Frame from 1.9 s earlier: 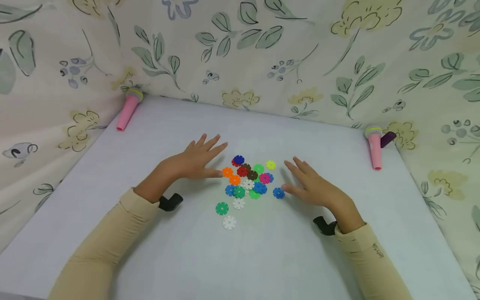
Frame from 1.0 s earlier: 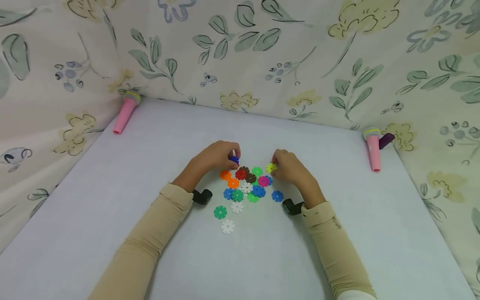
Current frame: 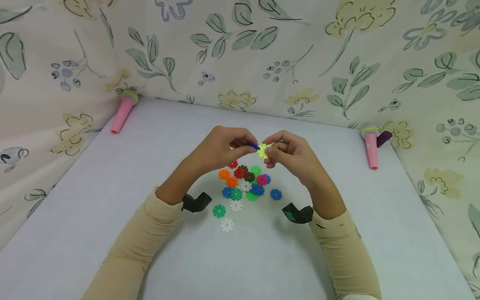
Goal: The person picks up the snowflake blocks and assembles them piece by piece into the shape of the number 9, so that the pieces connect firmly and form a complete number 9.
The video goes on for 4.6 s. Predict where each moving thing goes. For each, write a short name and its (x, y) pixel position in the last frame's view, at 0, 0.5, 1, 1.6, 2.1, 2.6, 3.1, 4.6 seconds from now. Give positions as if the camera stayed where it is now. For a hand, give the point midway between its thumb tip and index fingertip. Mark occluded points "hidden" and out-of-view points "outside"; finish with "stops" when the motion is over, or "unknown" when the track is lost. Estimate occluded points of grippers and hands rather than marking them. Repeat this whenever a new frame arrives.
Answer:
dark blue snowflake block: (253, 146) (256, 150) (255, 159) (250, 160) (248, 160) (246, 156) (247, 157) (241, 161)
yellow snowflake block: (263, 151) (264, 155) (266, 155) (258, 153) (258, 152) (256, 150) (256, 152) (245, 148)
pink snowflake block: (262, 179) (262, 179) (262, 179) (262, 179) (263, 179) (270, 150) (265, 148) (258, 148)
right hand: (266, 147) (266, 152) (263, 148) (266, 166) (263, 181) (269, 155) (266, 153) (256, 148)

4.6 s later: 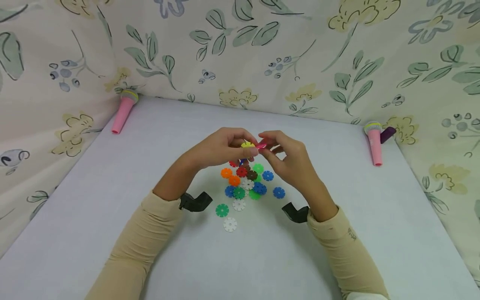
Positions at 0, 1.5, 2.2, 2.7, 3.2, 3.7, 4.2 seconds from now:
dark blue snowflake block: (244, 161) hidden hidden hidden hidden hidden (232, 159)
yellow snowflake block: (247, 147) (238, 146) (240, 145) (243, 147) (246, 148) (233, 139) (237, 153)
pink snowflake block: (260, 147) (251, 145) (253, 145) (255, 147) hidden hidden hidden
red snowflake block: (241, 172) (270, 144) (265, 146) (264, 148) (262, 147) (254, 139) (254, 141)
left hand: (256, 150) (250, 148) (256, 148) (258, 152) (260, 153) (251, 141) (251, 139)
right hand: (258, 147) (266, 145) (263, 146) (263, 147) (262, 145) (253, 167) (250, 172)

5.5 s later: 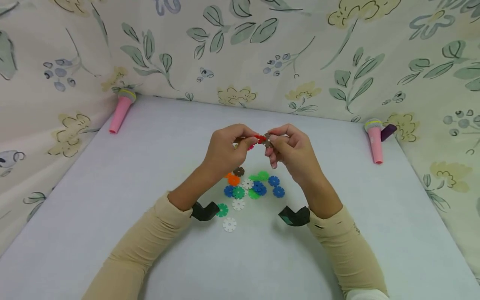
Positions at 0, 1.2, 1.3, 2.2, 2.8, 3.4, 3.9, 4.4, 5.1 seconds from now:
dark blue snowflake block: hidden hidden hidden hidden (229, 163) (232, 171) (227, 172) (233, 169) (243, 173)
yellow snowflake block: hidden (229, 139) (230, 139) hidden hidden hidden (227, 166) (226, 161) (236, 168)
pink snowflake block: hidden (236, 139) (237, 139) hidden hidden hidden hidden (228, 155) (234, 160)
red snowflake block: (259, 139) (244, 132) (243, 133) (239, 135) (242, 136) (244, 143) (234, 142) (234, 146) (234, 152)
brown snowflake block: (268, 142) (257, 135) (257, 136) (253, 135) (257, 137) (255, 142) hidden hidden hidden
orange snowflake block: (233, 179) (235, 181) (238, 181) (261, 152) (269, 140) (265, 146) (256, 142) (252, 138) (248, 136)
teal green snowflake block: (239, 193) (239, 193) (239, 193) (248, 204) stops
white snowflake block: (247, 183) hidden hidden (271, 176) (278, 172) stops
left hand: (257, 138) (257, 137) (257, 138) (253, 137) (257, 140) (260, 147) (252, 144) (249, 137) (246, 136)
right hand: (270, 134) (234, 184) (236, 185) (261, 150) (266, 137) (263, 143) (258, 139) (260, 174) (255, 173)

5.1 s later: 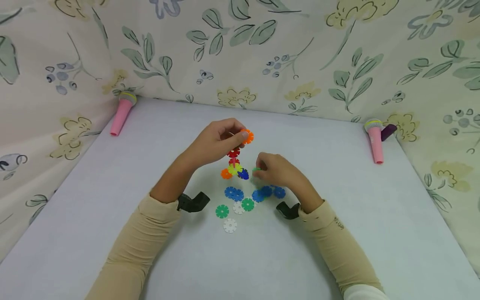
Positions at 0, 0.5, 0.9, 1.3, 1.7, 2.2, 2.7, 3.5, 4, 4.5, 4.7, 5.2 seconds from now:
dark blue snowflake block: (243, 174) (251, 165) (253, 164) (251, 171) (252, 183) (245, 173) (236, 171) (245, 178) (245, 175) stops
yellow snowflake block: (235, 169) (244, 162) (249, 160) (246, 167) (245, 176) hidden hidden (238, 173) stops
pink snowflake block: (234, 161) (242, 157) (243, 161) (243, 165) (244, 170) hidden hidden hidden hidden hidden hidden (231, 165)
red snowflake block: (234, 152) (243, 150) (244, 155) (245, 159) (245, 163) hidden hidden hidden hidden hidden hidden (228, 158)
orange snowflake block: (247, 137) (253, 140) (260, 148) (258, 145) (255, 146) (250, 145) (242, 139) (248, 143) (239, 140) (233, 141) (233, 140) (228, 135)
light green snowflake block: (257, 170) (265, 144) (269, 152) (269, 149) (268, 151) (264, 149) (254, 140) (259, 144) (252, 137) (244, 137) (244, 136) hidden
blue snowflake block: (258, 196) (258, 196) (258, 196) (258, 196) (258, 196) (258, 186) (274, 140) (269, 143) (263, 135) (257, 133) (255, 133) (253, 135)
white snowflake block: (254, 201) (254, 201) (254, 201) (254, 201) (254, 201) (254, 201) (254, 201) (254, 201) (254, 201) (260, 185) (262, 179) (269, 162)
left hand: (246, 137) (251, 141) (258, 150) (258, 149) (261, 145) (265, 153) (255, 141) (259, 146) (255, 138) (250, 141) (249, 140) (249, 135)
right hand: (255, 173) (265, 140) (269, 148) (270, 139) (261, 189) (255, 187) (268, 139) (264, 141) (262, 146) (250, 205) (252, 204) (263, 167)

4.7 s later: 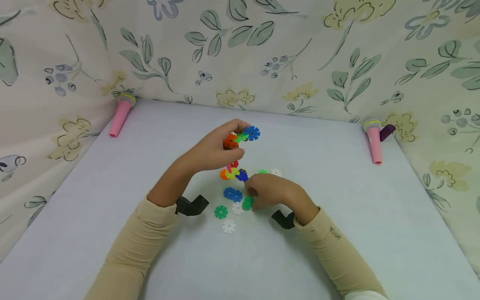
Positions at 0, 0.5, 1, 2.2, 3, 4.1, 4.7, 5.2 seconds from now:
dark blue snowflake block: (242, 176) (243, 174) (251, 177) (238, 183) (236, 181) (247, 184) (254, 184) (252, 173)
yellow snowflake block: (233, 172) (234, 171) (241, 174) (229, 179) (228, 177) (237, 182) (244, 182) (243, 174)
pink snowflake block: hidden (230, 166) (235, 169) (224, 173) (223, 173) (231, 175) (237, 176) (235, 172)
red snowflake block: hidden (226, 158) hidden hidden hidden (226, 168) (231, 170) (227, 168)
light green snowflake block: (241, 137) hidden hidden hidden (232, 149) (233, 142) (236, 144) hidden
blue snowflake block: (252, 133) (249, 135) (255, 142) (242, 144) (242, 144) (240, 135) (242, 136) (229, 140)
white snowflake block: (261, 179) (267, 162) (267, 150) (254, 151) (253, 150) (253, 139) (254, 139) (240, 138)
brown snowflake block: hidden hidden hidden (241, 174) (249, 174) (268, 140) (265, 140) (254, 136)
left hand: (247, 141) (247, 135) (252, 140) (248, 146) (254, 153) (253, 140) stops
right hand: (250, 205) (262, 168) (270, 146) (243, 175) (248, 174) (267, 137) (264, 138) (260, 139)

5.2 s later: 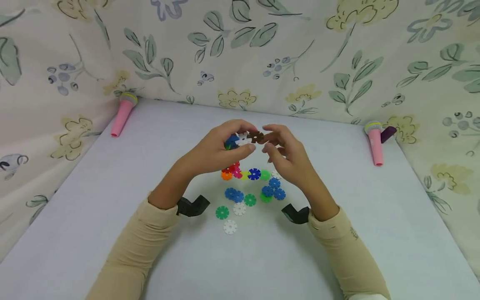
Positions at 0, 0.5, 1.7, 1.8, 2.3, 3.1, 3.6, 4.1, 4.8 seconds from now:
dark blue snowflake block: (254, 174) (240, 178) (248, 174) (248, 176) (255, 186) (244, 172) (240, 174) (249, 168) (253, 176)
yellow snowflake block: (245, 175) (231, 177) (239, 174) (238, 176) (244, 185) (235, 171) (231, 173) (239, 170) (244, 178)
pink snowflake block: (237, 172) (222, 173) (230, 170) (230, 172) (235, 179) (226, 169) (222, 170) (230, 170) (235, 176)
red snowflake block: (229, 169) (214, 168) (222, 165) (222, 166) (228, 172) (219, 167) (216, 167) (221, 167) (226, 174)
brown snowflake block: hidden hidden (217, 161) (217, 161) (223, 167) hidden hidden (216, 166) (220, 171)
blue snowflake block: (233, 141) (221, 137) (217, 133) (218, 133) (225, 138) (220, 140) (219, 141) hidden hidden
white snowflake block: (243, 139) (231, 134) hidden hidden hidden (228, 143) (229, 146) (222, 139) hidden
brown snowflake block: (257, 137) (246, 139) (243, 136) (244, 137) (250, 143) (238, 138) (238, 141) (231, 133) (237, 134)
orange snowflake block: (227, 176) hidden (255, 145) (255, 146) (259, 152) (250, 147) (248, 149) (245, 136) (249, 137)
red snowflake block: (234, 164) (234, 164) (234, 164) (234, 164) (234, 164) hidden hidden (254, 154) (259, 135)
left hand: (254, 140) (242, 139) (240, 130) (240, 132) (245, 138) (248, 148) (247, 152) (245, 139) (251, 139)
right hand: (263, 140) (230, 177) (255, 143) (254, 145) (258, 150) (245, 151) (240, 175) (252, 159) (256, 137)

